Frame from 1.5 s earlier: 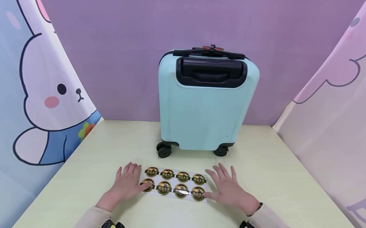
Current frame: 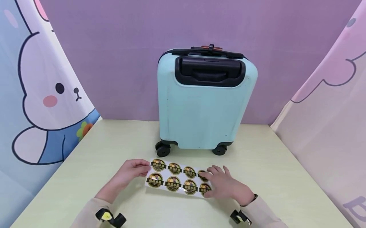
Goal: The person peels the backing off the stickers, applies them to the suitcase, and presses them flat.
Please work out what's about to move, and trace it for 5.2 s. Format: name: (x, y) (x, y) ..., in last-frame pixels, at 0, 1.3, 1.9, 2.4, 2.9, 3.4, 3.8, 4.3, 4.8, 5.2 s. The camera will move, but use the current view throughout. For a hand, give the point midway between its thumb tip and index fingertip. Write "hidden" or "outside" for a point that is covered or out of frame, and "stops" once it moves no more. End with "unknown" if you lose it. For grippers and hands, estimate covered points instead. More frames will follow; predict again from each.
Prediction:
white sheet of gold stickers: (182, 179) (198, 169) (200, 168) (201, 167) (201, 167) (204, 167) (204, 167) (205, 167) stops
round gold and black sticker: (158, 165) (183, 155) (185, 156) (186, 156) (187, 156) (188, 155) (189, 155) (190, 155) stops
left hand: (149, 168) (176, 159) (180, 159) (181, 159) (182, 160) (181, 161) stops
right hand: (201, 185) (183, 161) (184, 160) (184, 161) (187, 161) (190, 161) (191, 159) (193, 156) (195, 155) (196, 154)

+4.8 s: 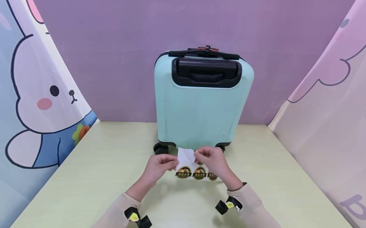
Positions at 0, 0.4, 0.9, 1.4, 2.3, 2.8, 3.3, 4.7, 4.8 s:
white sheet of gold stickers: (205, 167) (206, 168) (206, 169) (205, 171) (201, 171) (199, 171) stops
round gold and black sticker: (189, 155) (191, 155) (193, 155) (196, 154) (200, 153) (200, 154) (200, 154) (202, 149) (202, 148)
left hand: (177, 162) (177, 162) (176, 163) (175, 163) (169, 164) (166, 166) (166, 167) (170, 162) (172, 161)
right hand: (193, 156) (194, 155) (197, 154) (202, 153) (206, 153) (206, 154) (206, 153) (208, 149) (207, 148)

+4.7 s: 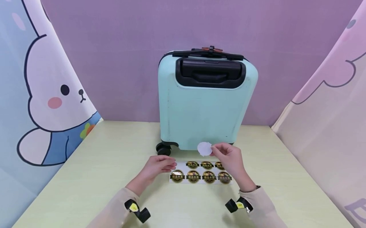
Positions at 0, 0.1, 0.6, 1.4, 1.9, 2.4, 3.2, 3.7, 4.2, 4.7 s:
round gold and black sticker: (205, 149) (205, 148) (203, 147) (195, 151) (192, 155) (193, 158) (191, 159) (187, 155) (188, 157) (188, 158)
left hand: (173, 161) (174, 161) (182, 158) (186, 154) (186, 154) (185, 156) (185, 157) (180, 154) stops
right hand: (210, 149) (210, 149) (208, 149) (201, 157) (196, 163) (194, 167) (193, 168) (194, 169) (195, 170) (199, 164)

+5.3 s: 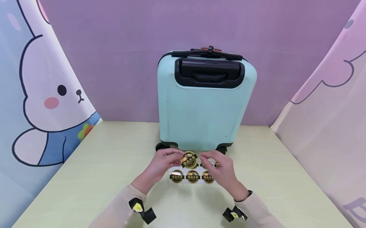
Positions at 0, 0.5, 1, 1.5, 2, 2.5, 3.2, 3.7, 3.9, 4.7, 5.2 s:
round gold and black sticker: (189, 160) (191, 162) (191, 165) (191, 166) (192, 166) (194, 162) (196, 155) (194, 155) (193, 154) (191, 146) (190, 138)
left hand: (183, 156) (183, 157) (185, 159) (185, 159) (185, 159) (184, 157) (186, 158) (185, 157) (184, 155) (182, 147) (181, 139)
right hand: (199, 158) (198, 158) (196, 161) (196, 163) (197, 163) (201, 160) (203, 154) (201, 154) (200, 154) (198, 145) (196, 137)

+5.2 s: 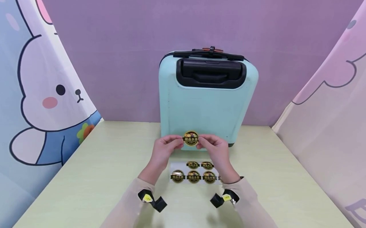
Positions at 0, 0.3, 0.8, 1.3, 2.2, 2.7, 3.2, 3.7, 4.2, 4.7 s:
round gold and black sticker: (191, 139) (191, 133) (191, 124) (190, 113) (186, 101) stops
left hand: (182, 139) (181, 134) (181, 124) (181, 114) (177, 102) (176, 102) (177, 102) (176, 102) stops
right hand: (197, 138) (197, 132) (197, 123) (197, 113) (193, 102) (191, 104) (191, 106) (191, 106) (191, 108) (197, 101)

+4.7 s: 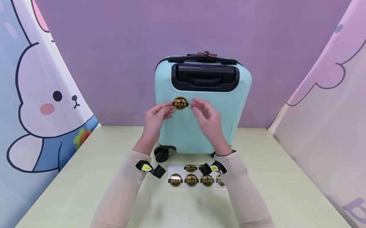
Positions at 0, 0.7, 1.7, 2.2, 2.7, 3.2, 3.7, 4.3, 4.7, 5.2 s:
left hand: (170, 104) (168, 105) (165, 111) (166, 121) (166, 132) (168, 141) (167, 154) (163, 165) (162, 171) (164, 176)
right hand: (192, 104) (189, 96) (182, 100) (178, 103) (177, 110) (180, 124) (186, 144) (192, 160) (196, 168) (196, 178)

